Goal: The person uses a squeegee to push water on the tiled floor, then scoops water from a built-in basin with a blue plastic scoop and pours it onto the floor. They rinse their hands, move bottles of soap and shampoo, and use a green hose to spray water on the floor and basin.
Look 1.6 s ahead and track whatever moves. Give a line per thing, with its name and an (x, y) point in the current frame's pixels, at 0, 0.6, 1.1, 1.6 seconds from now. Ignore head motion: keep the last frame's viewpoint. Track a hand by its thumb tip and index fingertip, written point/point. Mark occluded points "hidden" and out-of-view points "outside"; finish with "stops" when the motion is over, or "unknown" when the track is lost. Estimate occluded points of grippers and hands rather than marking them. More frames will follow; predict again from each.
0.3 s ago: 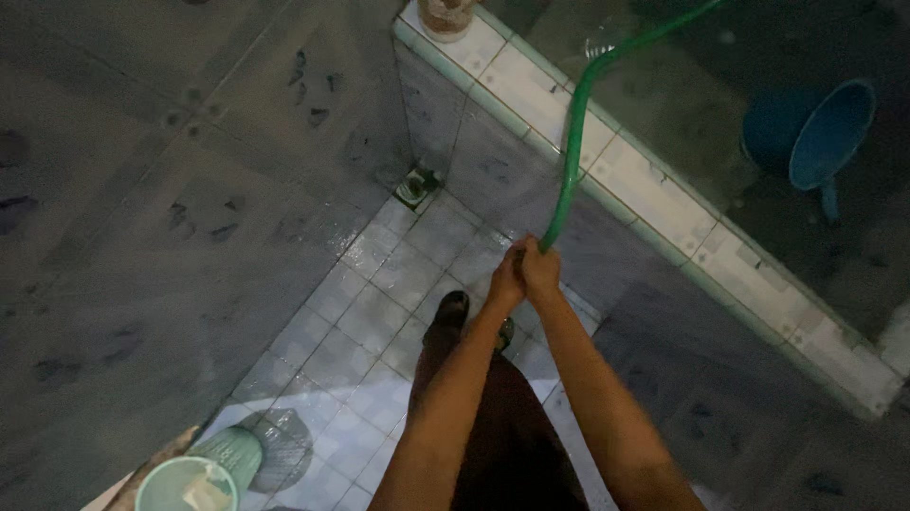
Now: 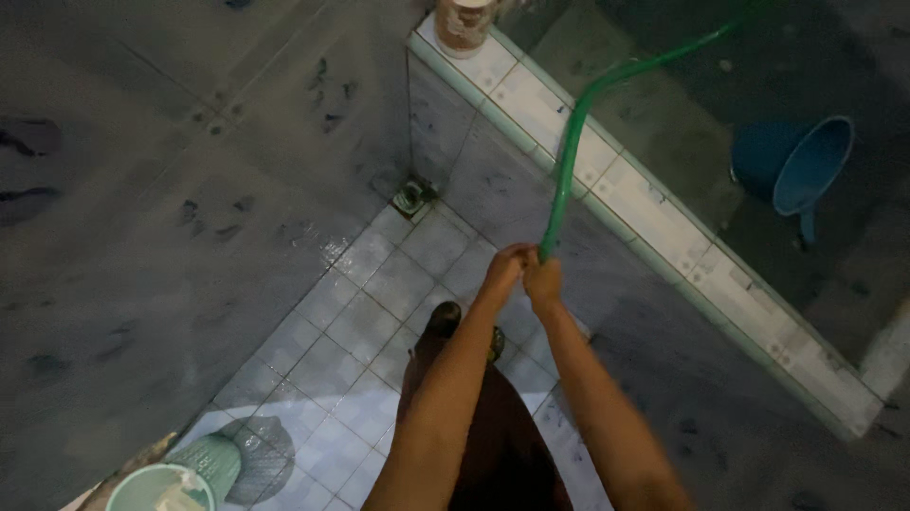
green hose: (583, 106) (584, 109) (628, 105) (619, 106)
left hand: (524, 253)/(531, 249) (549, 252)/(552, 232) (559, 282)/(565, 266) (588, 315)/(594, 296)
right hand: (530, 253)/(525, 266) (545, 280)/(550, 283) (536, 254)/(551, 250) (548, 291)/(563, 286)

